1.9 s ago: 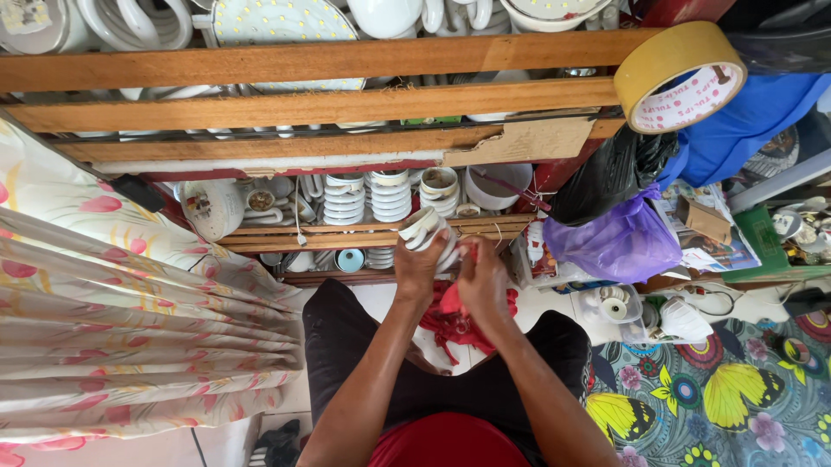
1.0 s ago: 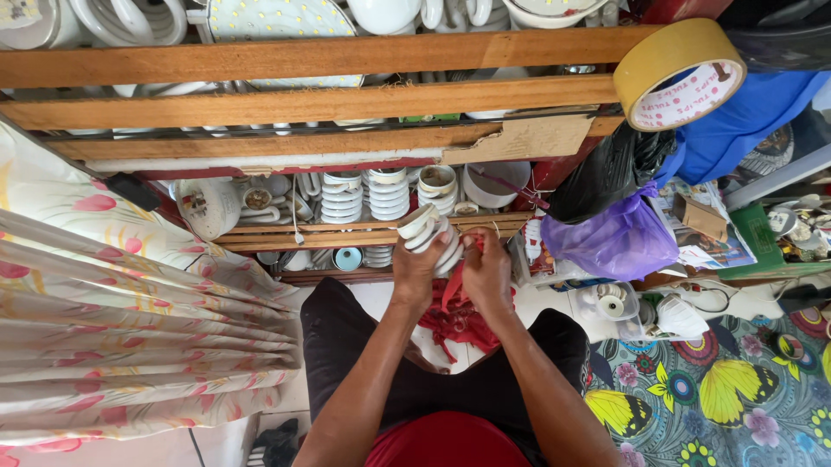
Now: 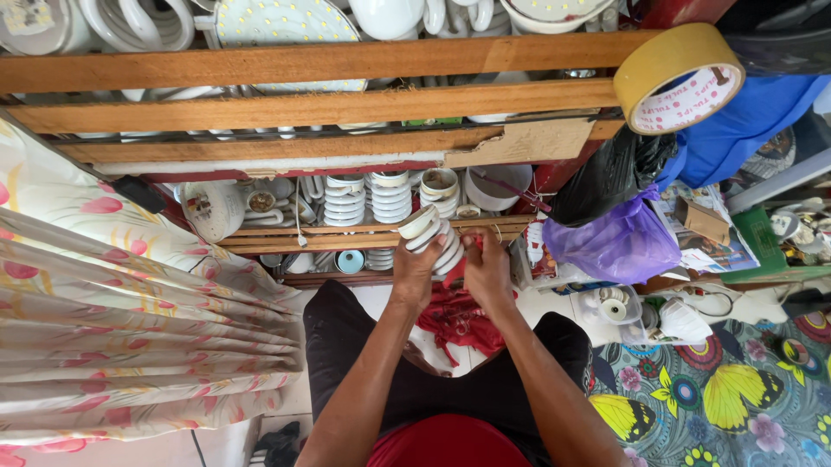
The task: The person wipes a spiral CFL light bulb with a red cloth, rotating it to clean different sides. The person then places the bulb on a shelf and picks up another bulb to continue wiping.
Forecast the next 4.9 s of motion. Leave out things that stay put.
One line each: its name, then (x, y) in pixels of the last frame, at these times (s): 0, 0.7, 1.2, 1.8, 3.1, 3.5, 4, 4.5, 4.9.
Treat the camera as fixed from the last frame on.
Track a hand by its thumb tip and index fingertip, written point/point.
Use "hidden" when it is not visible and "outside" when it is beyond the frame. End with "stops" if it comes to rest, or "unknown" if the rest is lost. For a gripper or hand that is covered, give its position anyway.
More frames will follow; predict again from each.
small red cloth: (464, 261) (461, 263) (449, 278) (458, 268) (463, 258) (442, 288) (444, 276) (443, 282) (448, 275)
left hand: (448, 233)/(428, 219) (446, 234)/(427, 222) (439, 230)/(420, 222) (444, 237)/(424, 228) (452, 241)/(430, 217) (447, 229)/(419, 221) (450, 231)/(418, 225) (437, 223)/(418, 217) (439, 217)/(417, 215)
right hand: (467, 243)/(462, 238) (461, 246)/(458, 241) (449, 259)/(446, 255) (459, 247)/(460, 243) (468, 241)/(465, 236) (450, 268)/(446, 261) (453, 260)/(451, 255) (448, 267)/(444, 258) (451, 258)/(447, 253)

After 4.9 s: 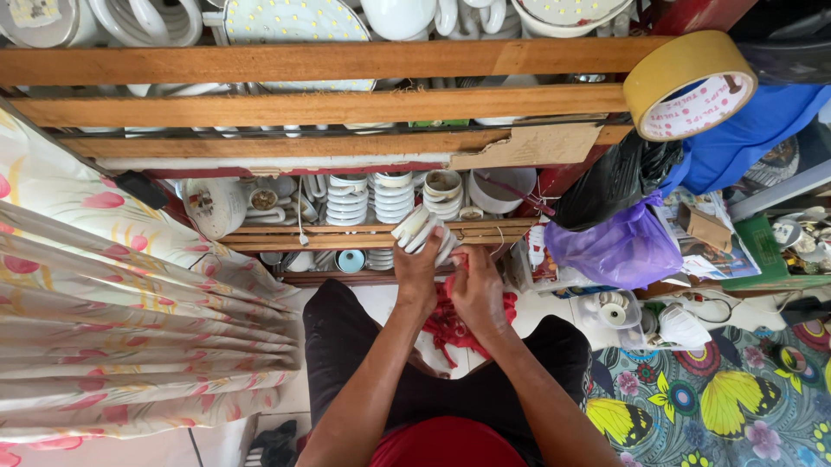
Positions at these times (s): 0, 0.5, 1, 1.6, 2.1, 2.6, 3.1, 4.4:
white spiral CFL bulb: (425, 236) (430, 243) (431, 232) (440, 225) (436, 220) (434, 217) (435, 222) (442, 249)
small red cloth: (452, 278) (456, 278) (453, 278) (463, 271) (459, 279) (462, 280) (444, 304) (459, 273)
left hand: (445, 219)/(422, 217) (432, 225)/(439, 228) (440, 211)/(442, 228) (438, 201)/(452, 215) (431, 198)/(449, 208) (431, 203)/(444, 204) (443, 210)/(438, 210) (467, 248)/(444, 228)
right hand: (456, 261)/(452, 255) (457, 255)/(453, 253) (462, 254)/(449, 252) (470, 242)/(459, 245) (469, 249)/(458, 247) (456, 257)/(454, 247) (451, 263)/(453, 262) (473, 223)/(456, 231)

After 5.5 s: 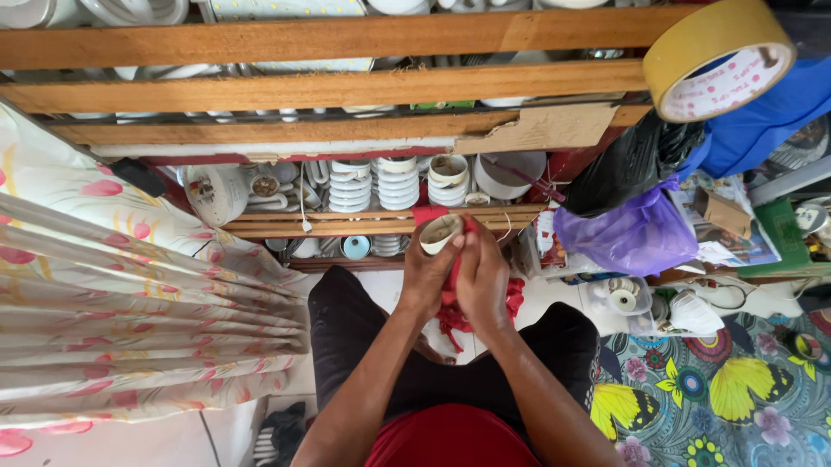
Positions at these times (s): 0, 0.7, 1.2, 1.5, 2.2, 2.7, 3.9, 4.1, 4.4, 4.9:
white spiral CFL bulb: (443, 243) (442, 249) (444, 252) (436, 249) (439, 267) (439, 271) (440, 268) (429, 267) (432, 269) (437, 277)
small red cloth: (458, 263) (463, 273) (468, 286) (458, 265) (460, 278) (464, 284) (466, 274) (450, 272) (456, 274) (465, 270)
left hand: (470, 235)/(445, 215) (455, 247)/(436, 228) (463, 247)/(446, 231) (453, 235)/(441, 226) (441, 237)/(442, 239) (443, 240)/(440, 241) (444, 243)/(436, 237) (450, 250)/(433, 241) (442, 252)/(431, 246) (433, 254)/(423, 255)
right hand: (471, 236)/(462, 217) (484, 242)/(462, 249) (472, 221)/(468, 243) (461, 257)/(463, 263) (474, 249)/(459, 238) (456, 260)/(446, 251) (465, 247)/(456, 242) (456, 260)/(453, 242) (460, 244)/(444, 254) (468, 262)/(453, 256)

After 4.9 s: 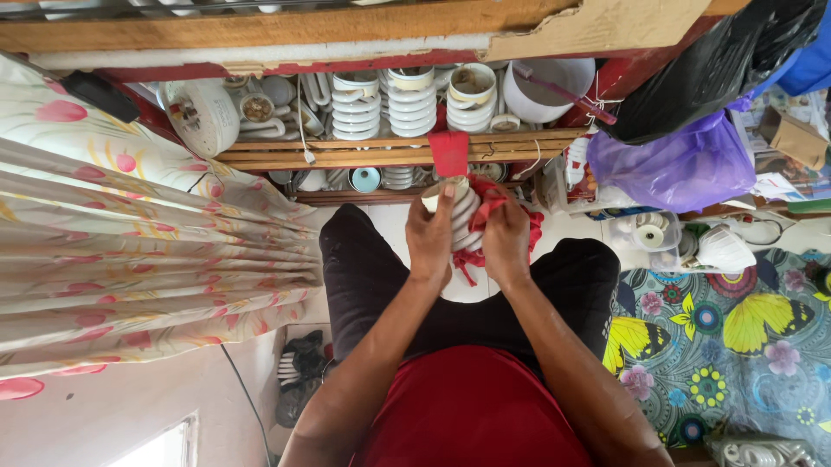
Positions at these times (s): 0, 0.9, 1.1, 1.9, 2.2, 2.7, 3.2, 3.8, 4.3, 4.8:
white spiral CFL bulb: (454, 214) (452, 218) (451, 215) (466, 224) (460, 224) (460, 184) (472, 170) (474, 167) (476, 170) (478, 183)
small red cloth: (487, 206) (478, 226) (476, 231) (505, 229) (488, 197) (495, 171) (500, 150) (508, 145) stops
left hand: (450, 188)/(438, 189) (460, 196)/(455, 185) (466, 193)/(462, 183) (468, 191)/(479, 198) (462, 181)/(472, 195) (459, 157)/(460, 150) (471, 145)/(469, 132) (480, 137)/(474, 128) (475, 143)/(470, 130) (499, 157)/(481, 140)
right hand: (491, 197)/(474, 191) (496, 193)/(479, 189) (473, 214)/(472, 207) (500, 212)/(495, 208) (473, 223)/(466, 222) (488, 155)/(484, 149) (513, 134)/(504, 139) (509, 134)/(503, 133) (508, 135)/(502, 131) (501, 142)/(492, 139)

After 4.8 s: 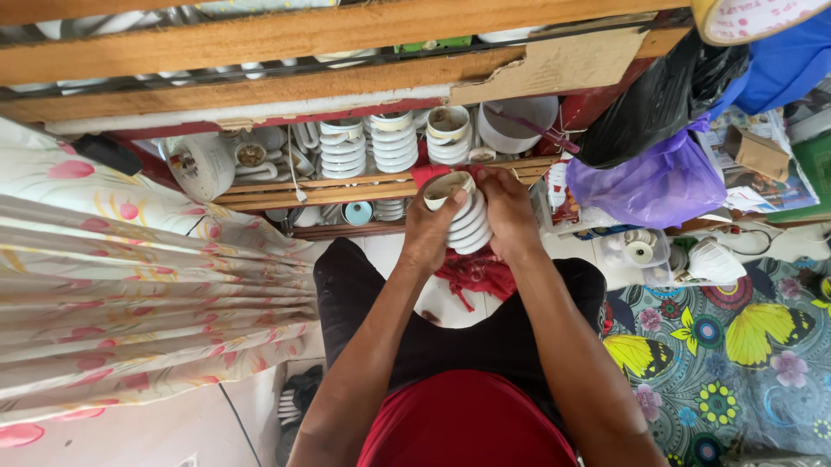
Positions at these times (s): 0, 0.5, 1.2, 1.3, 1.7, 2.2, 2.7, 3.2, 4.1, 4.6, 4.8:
white spiral CFL bulb: (458, 211) (451, 200) (441, 202) (451, 209) (455, 211) (452, 202) (449, 209) (451, 212) (454, 228) stops
small red cloth: (483, 179) (477, 177) (478, 205) (481, 202) (486, 207) (484, 189) (478, 196) (476, 196) (482, 204) (475, 207) (476, 213)
left hand: (475, 186)/(459, 172) (475, 188)/(446, 169) (452, 176)/(438, 168) (457, 182)/(448, 170) (462, 185)/(452, 169) (467, 181)/(444, 171) (453, 189)/(444, 174) (460, 193)/(448, 176) (454, 182)/(459, 205) (449, 192)/(450, 205) (450, 202)/(454, 205)
right hand: (477, 173)/(469, 170) (477, 167)/(474, 165) (481, 208)/(481, 200) (481, 189)/(471, 196) (485, 201)/(472, 200) (490, 196)/(478, 193) (474, 190)/(462, 188) (484, 178)/(473, 174) (489, 203)/(485, 201) (481, 205)/(478, 202) (477, 207)/(467, 206)

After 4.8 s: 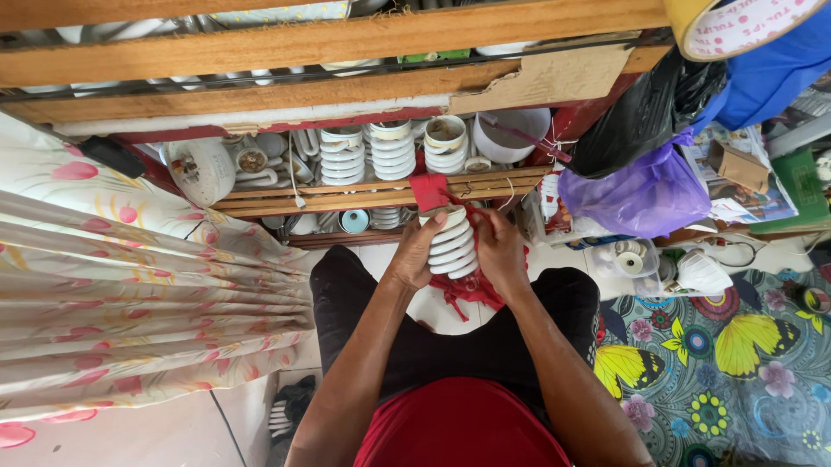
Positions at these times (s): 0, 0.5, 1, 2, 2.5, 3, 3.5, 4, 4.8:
white spiral CFL bulb: (449, 241) (427, 197) (415, 189) (406, 189) (419, 175) (437, 152) (443, 134) (445, 138) (447, 147)
white spiral CFL bulb: (445, 144) (445, 144) (445, 144) (448, 145) (494, 178) (518, 178) (528, 180) (526, 180) (484, 200)
small red cloth: (474, 222) (467, 200) (463, 172) (468, 164) (513, 208) (538, 208) (546, 214) (547, 212) (509, 225)
left hand: (449, 210)/(453, 213) (428, 169)/(420, 168) (403, 156)/(408, 165) (402, 159)/(392, 167) (433, 151)/(407, 149) (464, 146)/(419, 132) (467, 133)/(421, 119) (466, 141)/(419, 127) (504, 241)/(483, 173)
right hand: (475, 216)/(465, 214) (471, 180)/(463, 178) (456, 150)/(457, 127) (460, 153)/(462, 143) (508, 192)/(510, 188) (528, 191)/(532, 187) (537, 194)/(542, 190) (536, 193)/(540, 189) (492, 213)/(492, 206)

